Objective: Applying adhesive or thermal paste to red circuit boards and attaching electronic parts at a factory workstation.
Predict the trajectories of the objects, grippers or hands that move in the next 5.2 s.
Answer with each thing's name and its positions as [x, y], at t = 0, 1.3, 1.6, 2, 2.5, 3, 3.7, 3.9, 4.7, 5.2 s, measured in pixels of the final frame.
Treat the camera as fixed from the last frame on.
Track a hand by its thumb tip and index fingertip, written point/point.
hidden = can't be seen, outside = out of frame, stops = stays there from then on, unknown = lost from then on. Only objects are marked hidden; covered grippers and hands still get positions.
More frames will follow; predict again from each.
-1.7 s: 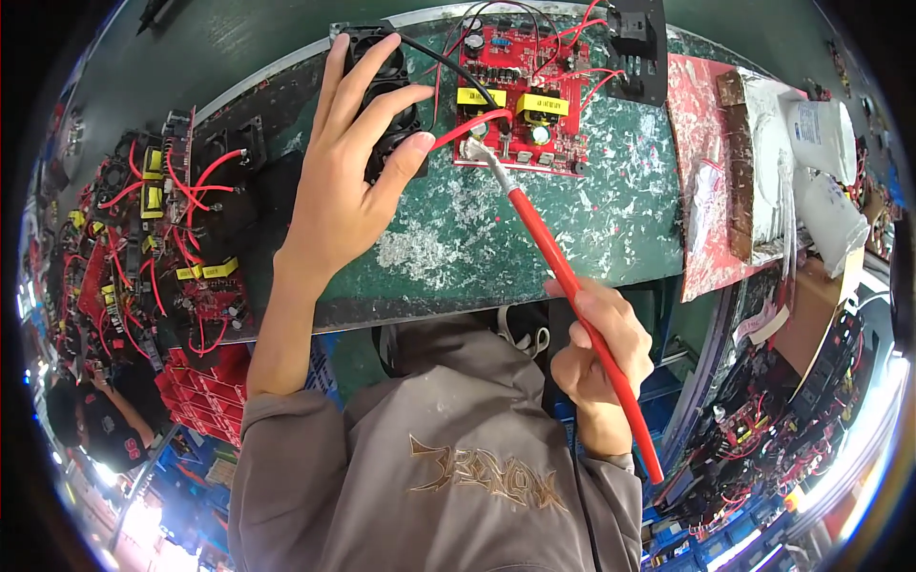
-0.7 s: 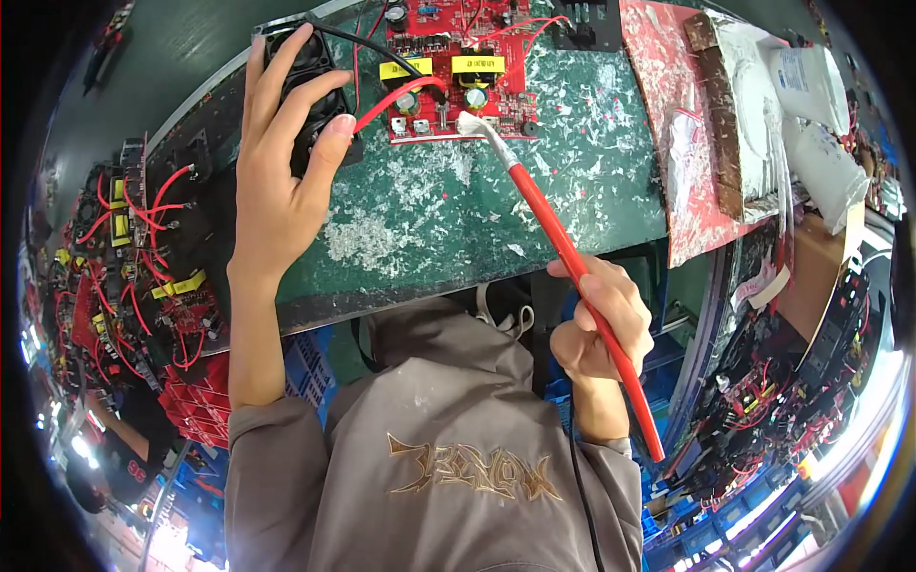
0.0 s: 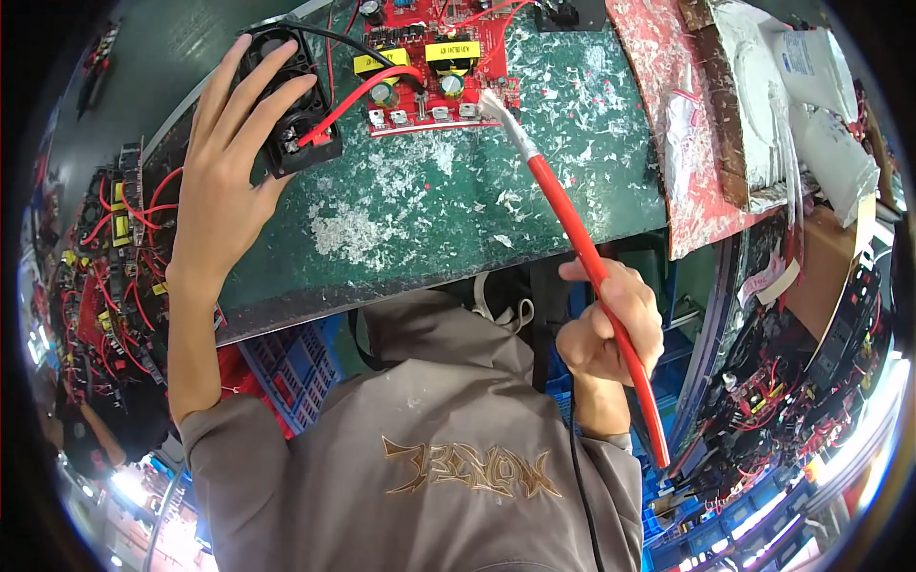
red-handled paint brush: [594, 269] [683, 293] [709, 240] [634, 248] [636, 311] [624, 310] [667, 335] [743, 311] [763, 200] [763, 200]
red circuit board with wired black panels: [126, 209] [126, 209] [126, 209] [126, 209] [166, 182] [95, 220] hidden outside [406, 153] [418, 152]
right hand: [587, 316]/[616, 275] [725, 363]/[721, 317] [752, 321]/[743, 291] [693, 327]/[683, 271] [670, 383]/[665, 322] [663, 383]/[653, 322] [699, 405]/[701, 360] [765, 365]/[769, 336] [762, 343]/[779, 329] [446, 267]/[436, 281]

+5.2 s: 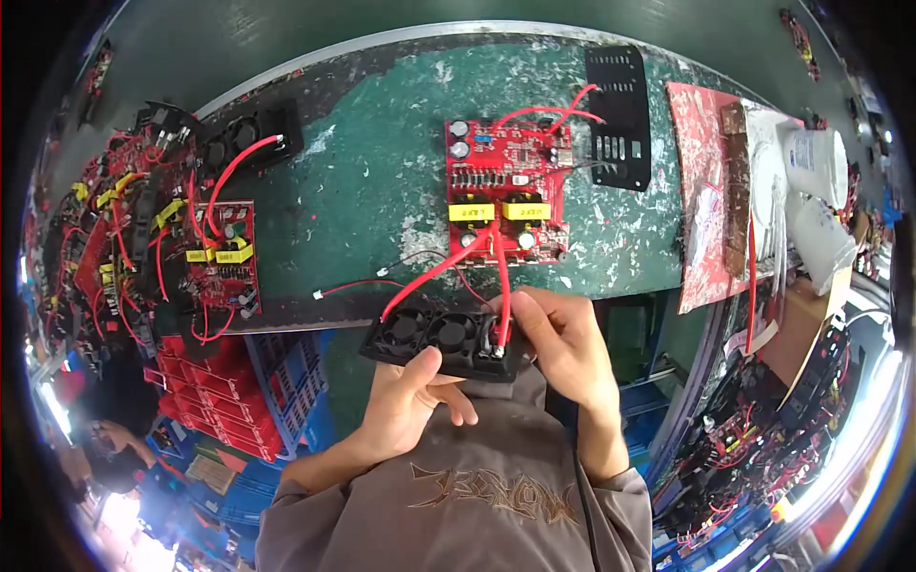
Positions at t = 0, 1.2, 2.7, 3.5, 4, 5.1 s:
red circuit board with wired black panels: [505, 193] [521, 197] [525, 200] [534, 208] [533, 204] [530, 217]
left hand: [424, 351]/[458, 328] [353, 313]/[349, 312] [521, 275]/[524, 263] [544, 317]/[545, 285] [561, 324]/[572, 269] [526, 369]/[534, 353]
right hand: [519, 296]/[501, 308] [630, 331]/[609, 345] [559, 271]/[556, 248] [564, 208]/[569, 201] [564, 190]/[567, 182] [570, 204]/[574, 206]

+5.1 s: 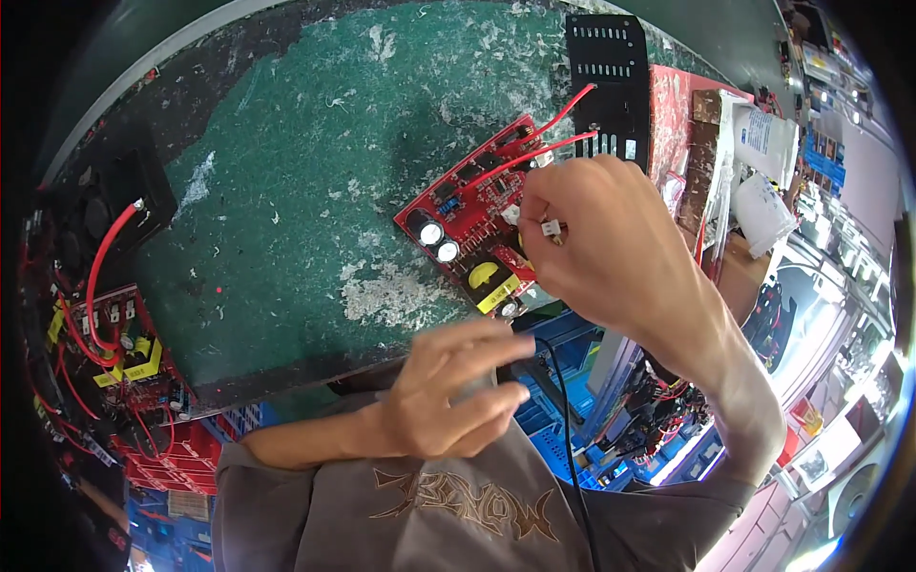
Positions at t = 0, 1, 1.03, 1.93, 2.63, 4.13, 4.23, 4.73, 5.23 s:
red circuit board with wired black panels: [479, 214] [479, 194] [477, 195] [490, 205] [498, 222] [494, 221] [491, 221] [487, 215] [462, 204]
left hand: [508, 398]/[519, 389] [498, 267]/[518, 241] [499, 269]/[519, 244] [498, 269]/[509, 269] [450, 322]/[469, 310] [460, 321]/[471, 307] [461, 322]/[472, 306] [449, 317]/[465, 308] [550, 376]/[571, 370]
right hand: [544, 217]/[547, 218] [533, 241]/[537, 223] [529, 242]/[535, 224] [559, 244]/[557, 224] [546, 215]/[545, 207] [548, 220]/[559, 222] [543, 217]/[561, 221] [554, 202]/[562, 200] [568, 222]/[549, 199]

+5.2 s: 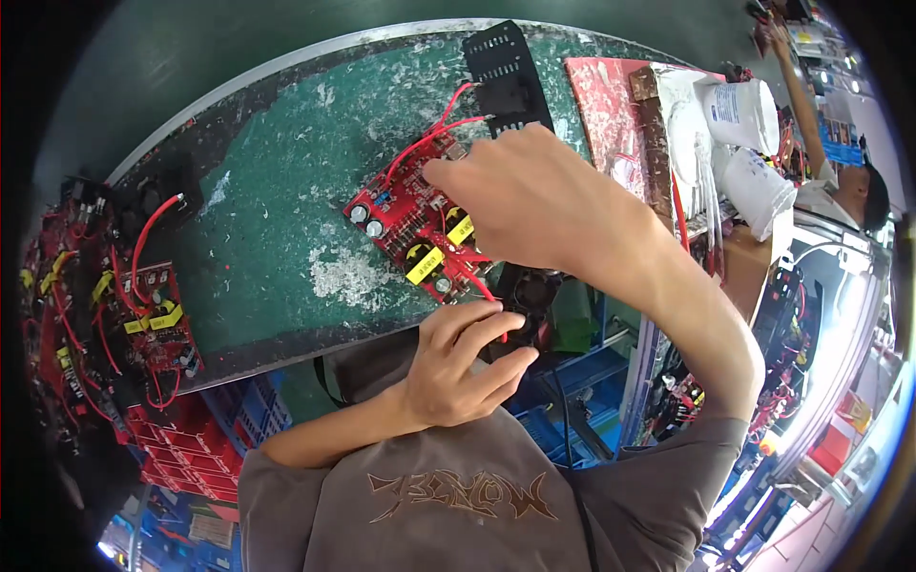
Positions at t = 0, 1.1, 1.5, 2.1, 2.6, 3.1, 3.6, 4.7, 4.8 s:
red circuit board with wired black panels: [421, 214] [425, 225] [336, 194] [358, 191] [354, 195] [347, 210] [345, 214] stops
white adhesive tube with nozzle: [620, 184] [620, 184] [610, 188] [495, 185] [455, 174] [424, 193] [429, 198] [409, 188] [409, 193]
left hand: [512, 368]/[526, 355] [301, 378]/[331, 369] [178, 315]/[193, 287] [320, 313]/[320, 289] [314, 275]/[313, 232] [283, 280]/[293, 241] [289, 275]/[291, 240] [296, 285]/[291, 249] [296, 285]/[291, 249]
right hand: [490, 205]/[468, 188] [639, 202]/[641, 193] [622, 179]/[621, 181] [502, 186]/[501, 179] [458, 170]/[476, 163] [434, 186]/[449, 175] [424, 173]/[434, 163] [429, 185]/[427, 167] [433, 186]/[432, 168]

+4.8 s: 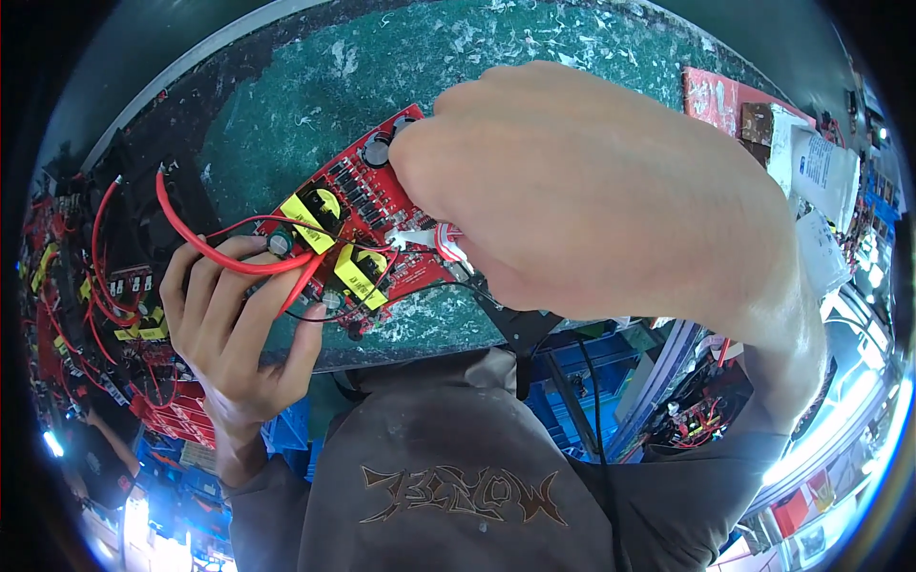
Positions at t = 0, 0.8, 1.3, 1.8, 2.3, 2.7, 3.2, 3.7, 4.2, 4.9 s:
red circuit board with wired black panels: [359, 222] [359, 222] [357, 221] [359, 223] [378, 221] [374, 219] [359, 209] [353, 203] [357, 206] [361, 208]
white adhesive tube with nozzle: [467, 249] [470, 245] [472, 246] [515, 237] [686, 248] [690, 233] [783, 421] [787, 429] [789, 439] [780, 403]
left hand: [301, 308]/[294, 270] [303, 310]/[293, 268] [299, 310]/[291, 269] [298, 305]/[291, 267] [275, 287]/[278, 263] [272, 288]/[273, 262] [256, 280]/[256, 252] [256, 271]/[257, 238] stops
right hand: [498, 224]/[501, 199] [483, 211]/[500, 195] [488, 218]/[489, 196] [511, 202]/[528, 189] [672, 230]/[671, 218] [691, 203]/[689, 205] [793, 382]/[772, 390] [789, 394]/[774, 402] [801, 397]/[772, 409] [785, 385]/[750, 362]

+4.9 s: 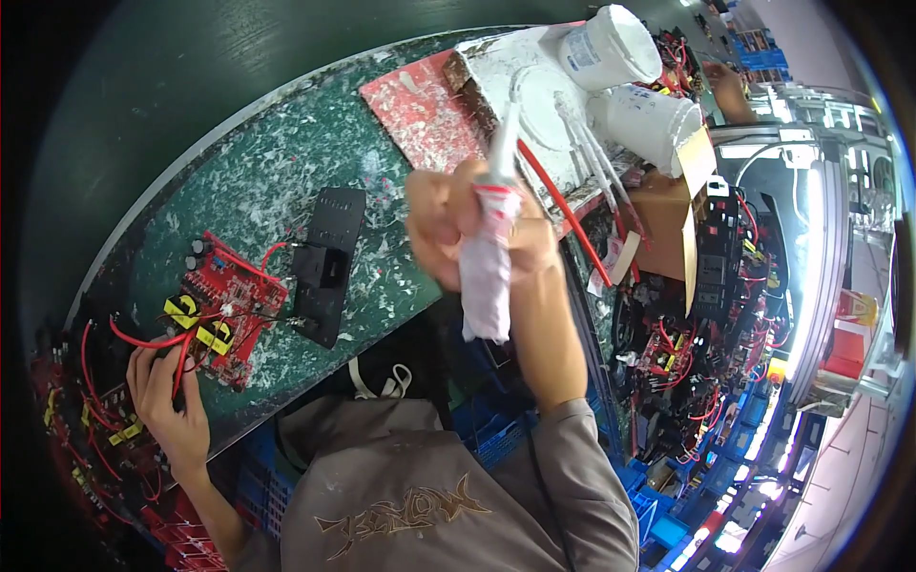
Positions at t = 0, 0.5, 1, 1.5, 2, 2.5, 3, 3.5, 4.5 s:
red circuit board with wired black panels: [225, 309] [230, 308] [233, 308] [225, 318] [192, 314] [218, 288] [216, 290] stops
white adhesive tube with nozzle: [490, 243] [437, 188] [445, 183] stops
left hand: [179, 364]/[174, 347] [189, 369]/[180, 346] [203, 372]/[192, 348] [183, 427]/[179, 390] [78, 263]/[73, 240] [230, 374]/[205, 317] [217, 361]/[216, 341] [249, 349]/[208, 288] [220, 349]/[198, 304]
right hand: [515, 226]/[463, 241] [435, 175]/[434, 163] [445, 265]/[433, 231] [339, 262]/[314, 188] [266, 253]/[230, 225] [360, 344]/[340, 319] [480, 358]/[472, 342] [537, 351]/[531, 339] [573, 315]/[574, 294]

